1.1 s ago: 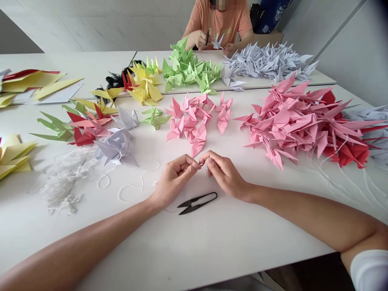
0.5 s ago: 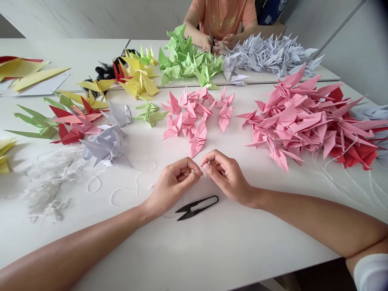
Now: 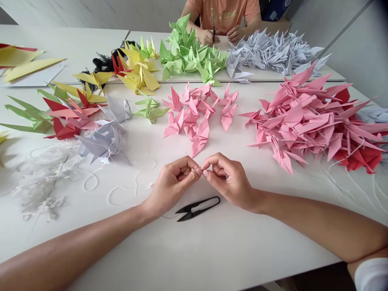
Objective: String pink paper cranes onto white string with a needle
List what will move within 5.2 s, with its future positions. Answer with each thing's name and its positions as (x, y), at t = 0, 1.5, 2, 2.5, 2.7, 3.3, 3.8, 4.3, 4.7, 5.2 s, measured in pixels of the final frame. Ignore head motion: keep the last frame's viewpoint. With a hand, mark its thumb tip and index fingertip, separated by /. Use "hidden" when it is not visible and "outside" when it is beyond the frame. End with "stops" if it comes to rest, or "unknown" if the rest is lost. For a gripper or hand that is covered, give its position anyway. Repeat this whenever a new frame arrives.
long white string: (129, 189) (129, 189) (124, 188) (117, 188) (126, 187) stops
left hand: (202, 168)/(196, 178) (201, 178)/(197, 189) unknown
right hand: (204, 173)/(205, 173) (211, 160)/(213, 166) (210, 160)/(211, 166) (207, 165)/(209, 167) (204, 171)/(209, 171) (203, 174)/(209, 177) (211, 164)/(214, 171) (214, 162)/(215, 175) (212, 161)/(214, 173) (207, 166)/(204, 176)

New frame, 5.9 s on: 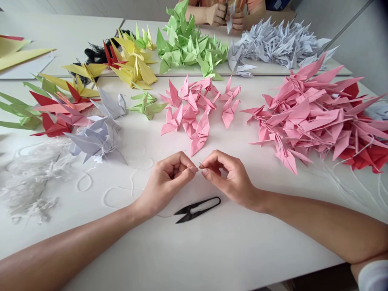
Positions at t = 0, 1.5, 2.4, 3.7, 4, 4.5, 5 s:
left hand: (196, 166)/(189, 176) (195, 167)/(190, 177) (195, 166)/(190, 177) (197, 167)/(194, 175) (199, 168)/(195, 177) (181, 156)/(182, 162) (197, 169)/(196, 179)
right hand: (201, 172)/(204, 173) (199, 176)/(206, 177) (198, 178)/(205, 177) (195, 182)/(207, 181) (193, 185)/(209, 184) (204, 168)/(212, 172) (204, 168)/(210, 173)

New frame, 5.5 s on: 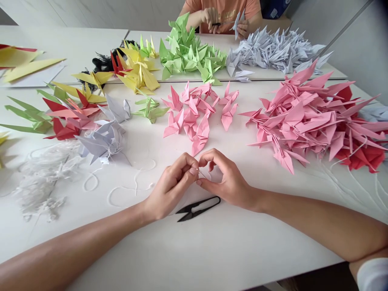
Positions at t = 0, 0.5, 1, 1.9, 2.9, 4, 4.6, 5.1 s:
sewing needle: (201, 171) (207, 163) (205, 167) (199, 174) (203, 179) (203, 182) (202, 181) (201, 178)
left hand: (197, 168)/(195, 176) (196, 167)/(197, 162) (196, 175)/(197, 180) (183, 171)/(197, 172) (198, 174)/(199, 176) (193, 171)/(194, 176) stops
right hand: (197, 180)/(200, 170) (208, 168)/(214, 170) (203, 168)/(209, 170) (199, 175)/(200, 179) (199, 175)/(203, 183) (202, 172)/(205, 173) (201, 172)/(203, 173) (198, 175)/(199, 167)

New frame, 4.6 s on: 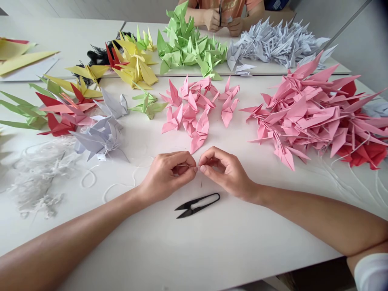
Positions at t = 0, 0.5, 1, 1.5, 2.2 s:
sewing needle: (201, 178) (200, 175) (203, 164) (202, 164) (208, 168)
right hand: (200, 168)/(203, 169) (197, 171)/(198, 164) (206, 160)/(208, 165) (208, 158)/(211, 164) (218, 162)/(219, 168)

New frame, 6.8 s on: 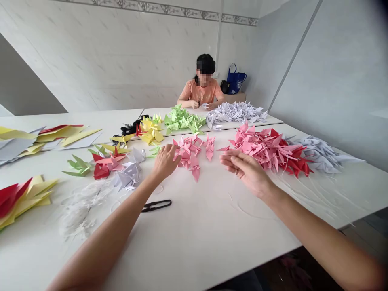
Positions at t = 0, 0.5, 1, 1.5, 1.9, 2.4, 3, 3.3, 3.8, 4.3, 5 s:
sewing needle: (223, 159) (212, 169) (212, 167) (212, 167) (213, 170) (212, 169) (210, 170) (213, 170) (207, 154) stops
long white string: (241, 207) (231, 200) (232, 197) (236, 203) (236, 203) (236, 203) (237, 206) (239, 206) (233, 202) (230, 195) (231, 197)
small bunch of pink paper cranes: (191, 153) (191, 153) (191, 148) (189, 156) (189, 156) (189, 156) (189, 156) (188, 159) (188, 141) (191, 136) (195, 138)
green paper crane: (155, 151) (155, 151) (155, 151) (155, 151) (155, 151) (163, 159) hidden hidden hidden hidden (165, 161)
left hand: (179, 155)/(181, 149) (225, 147)/(223, 136) (208, 151)/(206, 146) (179, 140)/(177, 135) (180, 155)/(180, 150) (163, 155)/(161, 152) (177, 157)/(179, 157) (181, 154)/(181, 157) (180, 144)/(184, 145) (182, 145)/(186, 144) (184, 142)/(184, 143)
right hand: (230, 157)/(226, 153) (213, 168)/(212, 172) (213, 170)/(213, 173) (213, 168)/(213, 173) (213, 169)/(214, 174) (213, 169)/(213, 174) (214, 170)/(213, 173) (214, 169)/(214, 172) (211, 152)/(209, 157) (211, 148)/(211, 156) (209, 150)/(211, 155)

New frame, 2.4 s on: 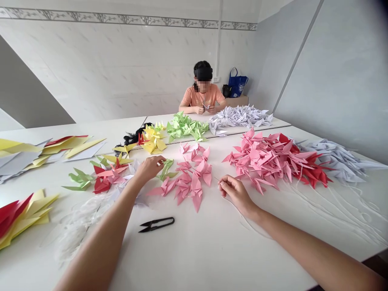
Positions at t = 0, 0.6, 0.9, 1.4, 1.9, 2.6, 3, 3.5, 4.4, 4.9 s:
sewing needle: (219, 181) (217, 182) (220, 182) (213, 168) (217, 166) (215, 167) (210, 170) (214, 166) (216, 170) (216, 170)
long white string: (247, 222) (249, 225) (251, 227) (246, 228) (243, 224) (244, 222) (254, 215) (249, 211) (258, 210) (259, 209)
small bunch of pink paper cranes: (192, 176) (192, 176) (192, 177) (190, 170) (195, 166) (200, 163) (197, 172) (194, 172) (192, 176) (193, 175)
left hand: (166, 165)/(164, 162) (181, 168)/(183, 168) (184, 165)/(184, 168) (183, 158)/(187, 158) (186, 158)/(190, 156) (187, 155)/(187, 155) (183, 169)/(187, 165) (168, 166)/(174, 164) (169, 168)/(180, 164) (170, 166)/(180, 163)
right hand: (220, 182)/(220, 187) (220, 182)/(220, 186) (221, 182)/(221, 185) (217, 166)/(215, 172) (218, 164)/(218, 172) (215, 164)/(217, 169) (210, 173)/(212, 176) (210, 168)/(213, 171) (215, 175)/(220, 177) (216, 173)/(221, 176)

